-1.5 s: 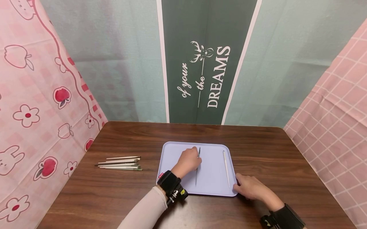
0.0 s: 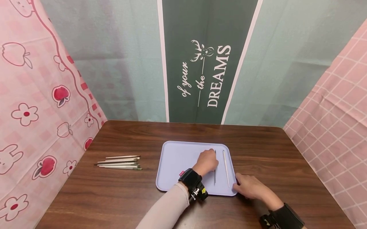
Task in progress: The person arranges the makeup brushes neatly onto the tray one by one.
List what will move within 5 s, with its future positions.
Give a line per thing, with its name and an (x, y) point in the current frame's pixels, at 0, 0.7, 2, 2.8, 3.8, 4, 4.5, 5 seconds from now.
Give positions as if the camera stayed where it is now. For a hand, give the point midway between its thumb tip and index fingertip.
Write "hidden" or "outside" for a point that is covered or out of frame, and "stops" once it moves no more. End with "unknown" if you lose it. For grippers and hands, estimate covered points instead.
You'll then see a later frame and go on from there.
left hand: (218, 162) (221, 161) (222, 163) (216, 159) (190, 160) (184, 160) (166, 164) (143, 169)

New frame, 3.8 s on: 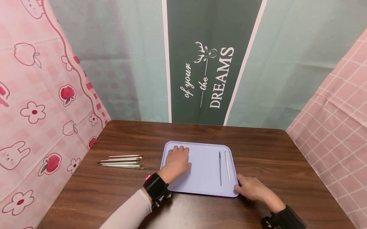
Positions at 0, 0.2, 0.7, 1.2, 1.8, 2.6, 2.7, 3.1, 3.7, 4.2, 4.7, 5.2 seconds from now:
left hand: (192, 160) (186, 160) (168, 164) (146, 168) (131, 171) (128, 173) (128, 172) (128, 173) (126, 172) (126, 171) (127, 172) (133, 164)

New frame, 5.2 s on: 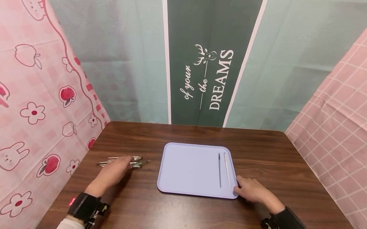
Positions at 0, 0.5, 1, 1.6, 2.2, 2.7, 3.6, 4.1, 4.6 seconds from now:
thin green makeup brush: (132, 167) (142, 162) (150, 164) (159, 165) (167, 164) (175, 164) (190, 165) (197, 166) (203, 166)
left hand: (132, 166) (141, 165) (153, 166) (161, 166) (169, 164) (177, 164) (192, 164) (199, 165) (206, 164)

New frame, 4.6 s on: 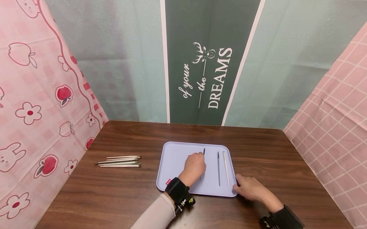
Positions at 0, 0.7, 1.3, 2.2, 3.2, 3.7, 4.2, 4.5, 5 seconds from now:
thin green makeup brush: (202, 165) (208, 166) (212, 166) stops
left hand: (205, 163) (211, 164) (214, 165) (216, 165) (212, 163) (204, 164) (192, 165) (182, 166) (170, 168)

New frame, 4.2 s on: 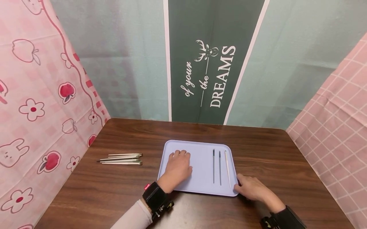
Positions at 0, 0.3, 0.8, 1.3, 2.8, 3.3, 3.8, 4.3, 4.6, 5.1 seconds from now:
white makeup brush: (122, 163) (122, 163) (122, 163) (122, 163) (122, 163) (122, 163) (123, 165) (123, 170) (126, 169) (133, 167)
left hand: (193, 164) (183, 165) (172, 166) (152, 169) (130, 170) (129, 170) (127, 170) (127, 171) (130, 171) (137, 166)

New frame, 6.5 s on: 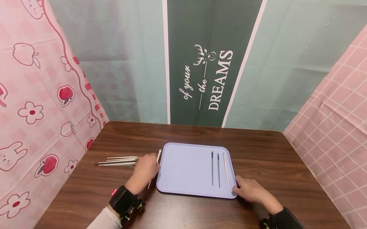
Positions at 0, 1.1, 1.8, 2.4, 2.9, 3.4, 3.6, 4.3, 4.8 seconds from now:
white makeup brush: (154, 169) (179, 167) (198, 166) (205, 168) stops
left hand: (158, 166) (183, 165) (202, 164) (208, 165) (210, 166) (209, 165) (210, 165) (208, 161) (204, 165)

